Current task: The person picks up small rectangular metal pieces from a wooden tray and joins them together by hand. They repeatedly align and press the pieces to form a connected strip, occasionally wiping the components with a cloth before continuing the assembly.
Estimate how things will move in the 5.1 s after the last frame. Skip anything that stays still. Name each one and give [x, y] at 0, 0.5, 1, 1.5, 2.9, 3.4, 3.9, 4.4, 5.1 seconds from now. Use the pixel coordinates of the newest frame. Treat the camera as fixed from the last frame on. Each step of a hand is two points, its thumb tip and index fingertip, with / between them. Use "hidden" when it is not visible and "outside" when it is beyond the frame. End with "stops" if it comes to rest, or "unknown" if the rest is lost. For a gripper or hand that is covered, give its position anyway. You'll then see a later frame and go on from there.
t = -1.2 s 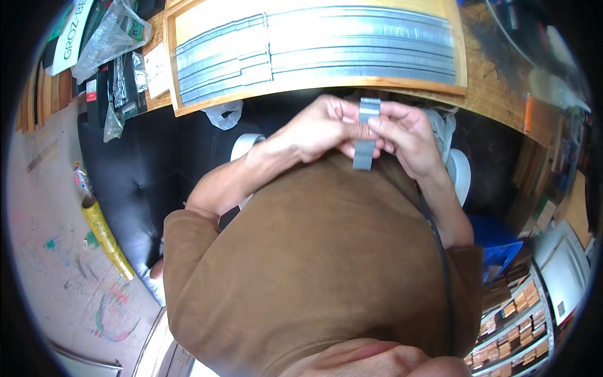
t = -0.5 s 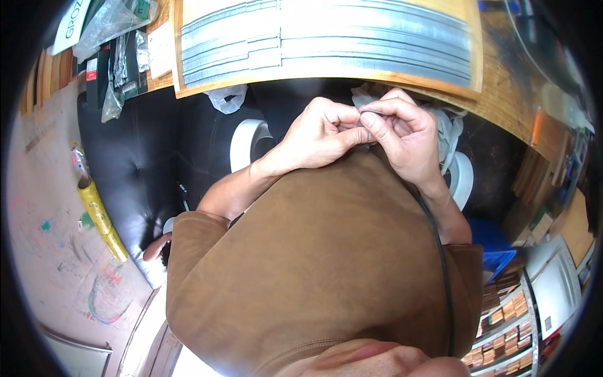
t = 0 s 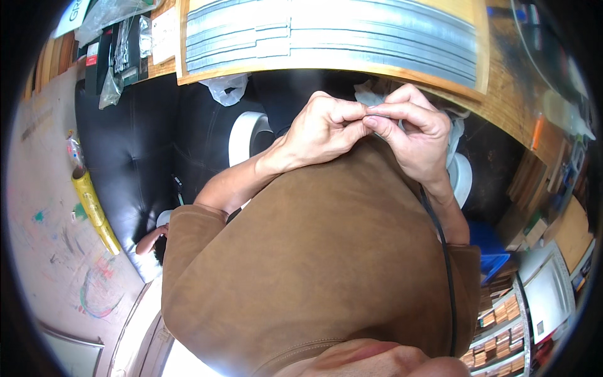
left hand: [373, 124]/[365, 127] [374, 122]/[371, 123] [370, 120]/[379, 115] [371, 120]/[380, 115] [370, 127]/[379, 117] [371, 128]/[376, 120] [373, 126]/[368, 129] [374, 128]/[373, 128] [377, 129]/[380, 120]

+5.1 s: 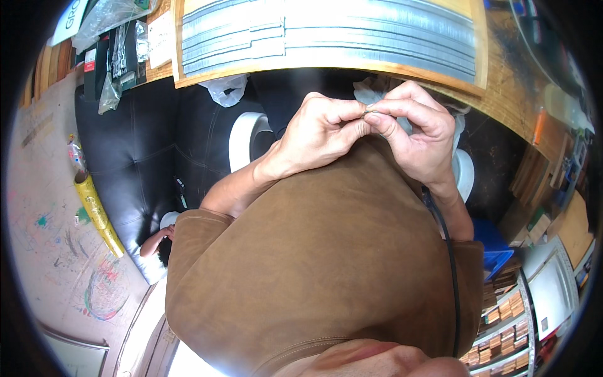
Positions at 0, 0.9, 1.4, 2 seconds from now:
flat bunch of thin metal needles: [370, 112] [406, 114] [398, 129] [389, 145]
left hand: [376, 127]/[379, 117] [409, 121]/[427, 103] outside [401, 142]/[408, 137]
right hand: [370, 117]/[371, 110] [510, 106]/[514, 101] outside [397, 120]/[390, 110]

